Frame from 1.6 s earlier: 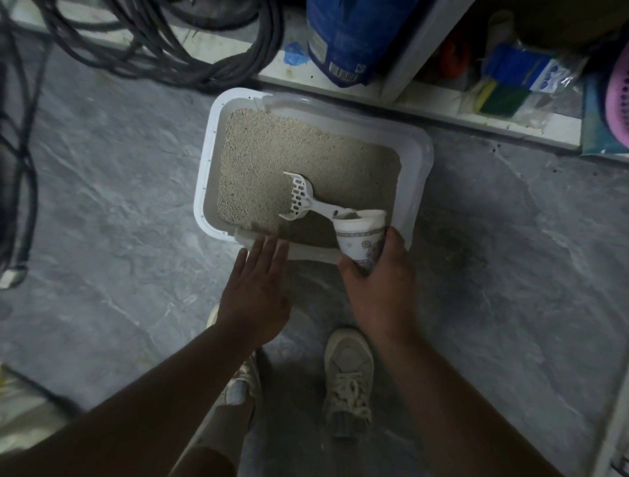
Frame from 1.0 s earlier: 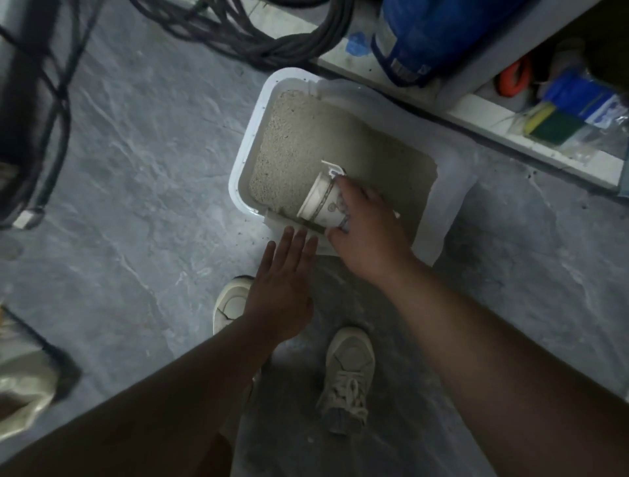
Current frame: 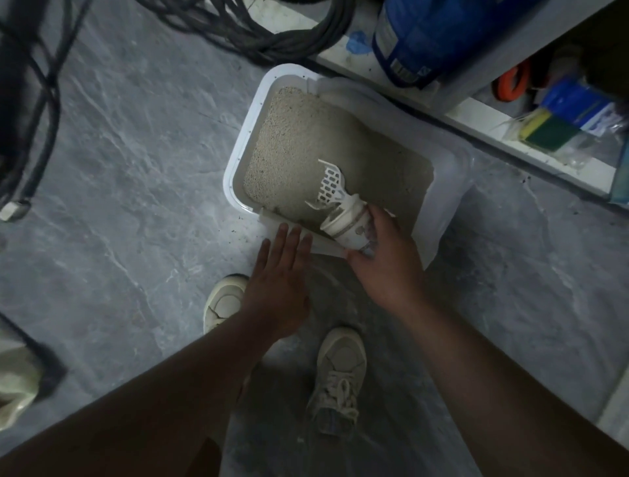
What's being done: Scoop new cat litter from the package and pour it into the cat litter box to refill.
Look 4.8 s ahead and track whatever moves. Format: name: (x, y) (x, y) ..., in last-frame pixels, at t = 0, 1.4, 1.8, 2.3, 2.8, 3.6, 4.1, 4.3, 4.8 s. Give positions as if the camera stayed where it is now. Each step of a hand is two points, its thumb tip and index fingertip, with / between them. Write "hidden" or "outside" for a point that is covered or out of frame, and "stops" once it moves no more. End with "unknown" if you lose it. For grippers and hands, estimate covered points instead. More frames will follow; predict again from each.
white patterned paper cup: (351, 225) (420, 274) (425, 276) (413, 278) (430, 271) (450, 240) (451, 234) (452, 222) (453, 210)
left hand: (306, 292)/(305, 229) (322, 304)/(321, 238) (322, 306)/(321, 238) (321, 306)/(321, 237) (321, 307)/(320, 238) (318, 306)/(319, 239) stops
right hand: (347, 248)/(364, 203) (405, 292)/(438, 265) (409, 295)/(442, 267) (403, 298)/(429, 263) (418, 292)/(443, 259) (438, 261)/(469, 229) (437, 254)/(467, 225) (442, 243)/(469, 217) (445, 227)/(470, 201)

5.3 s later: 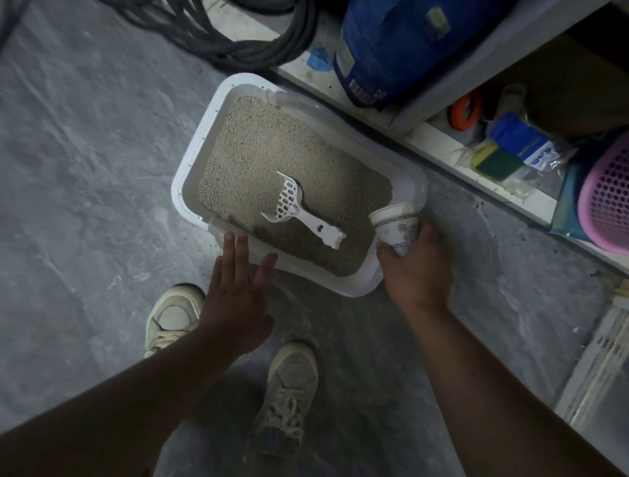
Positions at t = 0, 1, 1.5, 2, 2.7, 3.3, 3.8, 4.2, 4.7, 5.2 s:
white patterned paper cup: (396, 227) (391, 231) (381, 239) (385, 240) (380, 266) (174, 354) outside outside outside outside
left hand: (264, 321)/(265, 253) (272, 318)/(269, 249) (273, 310)/(273, 243) (268, 308)/(275, 239) (279, 315)/(262, 243) outside/(101, 365) outside outside outside outside
right hand: (380, 243)/(414, 226) (376, 249)/(413, 224) (371, 257)/(409, 229) (375, 261)/(411, 233) (364, 298)/(400, 261) outside/(147, 383) outside outside outside outside

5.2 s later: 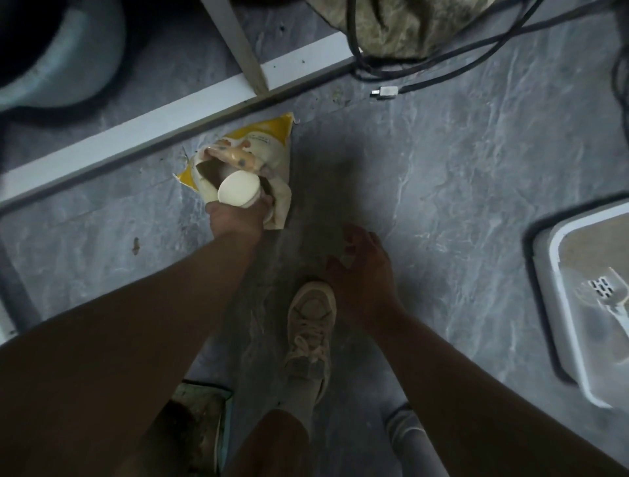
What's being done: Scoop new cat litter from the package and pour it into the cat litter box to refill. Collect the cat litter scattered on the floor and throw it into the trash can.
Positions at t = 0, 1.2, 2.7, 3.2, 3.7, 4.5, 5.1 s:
left hand: (270, 196)/(223, 201) (393, 277)/(393, 269) (561, 295)/(552, 286) (539, 281)/(532, 272) (502, 262)/(504, 266) (474, 264)/(473, 277) (469, 268)/(465, 280)
right hand: (330, 258)/(338, 225) (428, 308)/(432, 288) (551, 375)/(545, 368) (518, 331)/(530, 316) (480, 315)/(496, 295) (447, 337)/(456, 327) (466, 330)/(470, 331)

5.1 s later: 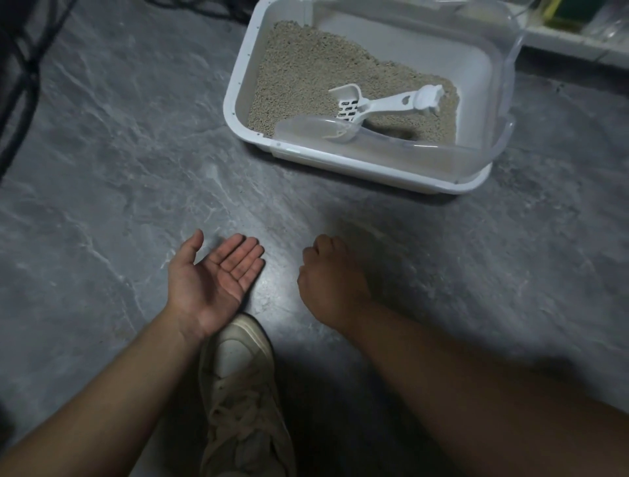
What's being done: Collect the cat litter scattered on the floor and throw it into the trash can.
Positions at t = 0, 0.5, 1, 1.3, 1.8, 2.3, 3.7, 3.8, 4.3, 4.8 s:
left hand: (204, 232)/(245, 240) (212, 229)/(251, 238) (215, 228)/(253, 239) (209, 234)/(245, 242) (203, 236)/(236, 244) (198, 234)/(233, 242) (182, 239)/(221, 236) (182, 237)/(221, 235) (188, 238)/(223, 233) (162, 250)/(196, 241)
right hand: (308, 276)/(313, 271) (330, 287)/(330, 276) (299, 239)/(303, 227) (278, 233)/(304, 210) (271, 231)/(280, 223) (252, 230)/(260, 226) (273, 233)/(269, 225) (268, 237)/(267, 229) (195, 273)/(198, 266) (283, 296)/(282, 249)

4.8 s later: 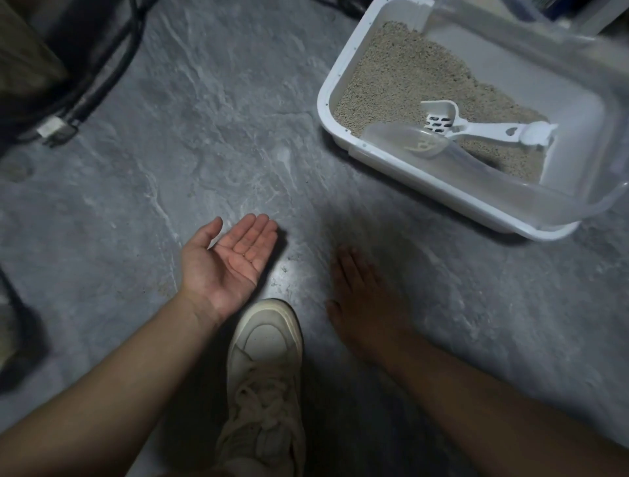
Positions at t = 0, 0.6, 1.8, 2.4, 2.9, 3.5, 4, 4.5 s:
left hand: (227, 222)/(258, 221) (199, 244)/(234, 242) (230, 234)/(263, 237) (248, 220)/(278, 222) (248, 215)/(279, 218) (265, 216)/(294, 220) (266, 215)/(296, 220) (209, 226)/(242, 223)
right hand: (327, 297)/(337, 250) (330, 255)/(327, 238) (324, 241)/(326, 242) (341, 244)/(340, 256) (330, 232)/(337, 224) (377, 257)/(405, 237) (357, 263)/(363, 232) (318, 252)/(316, 248)

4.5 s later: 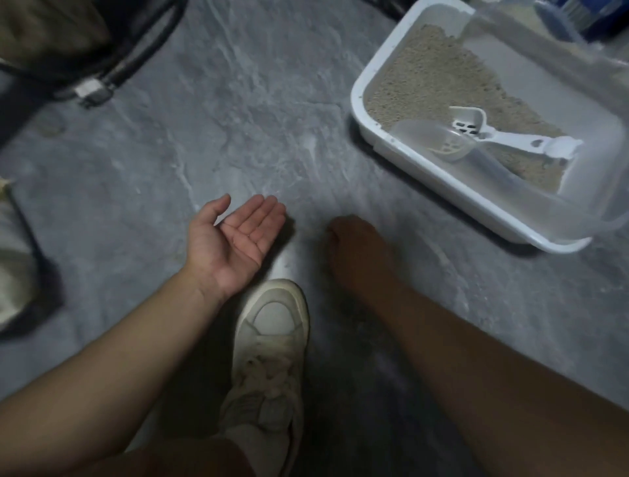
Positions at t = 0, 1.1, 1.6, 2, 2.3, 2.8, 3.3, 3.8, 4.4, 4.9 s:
left hand: (237, 200)/(268, 201) (61, 238)/(101, 225) (86, 265)/(123, 253) (86, 262)/(123, 251) (87, 257)/(124, 247) (89, 261)/(127, 248) (66, 265)/(100, 248) (74, 261)/(108, 245) (71, 257)/(105, 242) (83, 249)/(119, 234)
right hand: (336, 238)/(334, 235) (198, 243)/(203, 230) (179, 251)/(180, 250) (203, 264)/(187, 262) (198, 269)/(186, 270) (106, 286)/(120, 280) (180, 283)/(179, 272) (159, 284)/(161, 243) (171, 285)/(174, 249) (210, 268)/(203, 247)

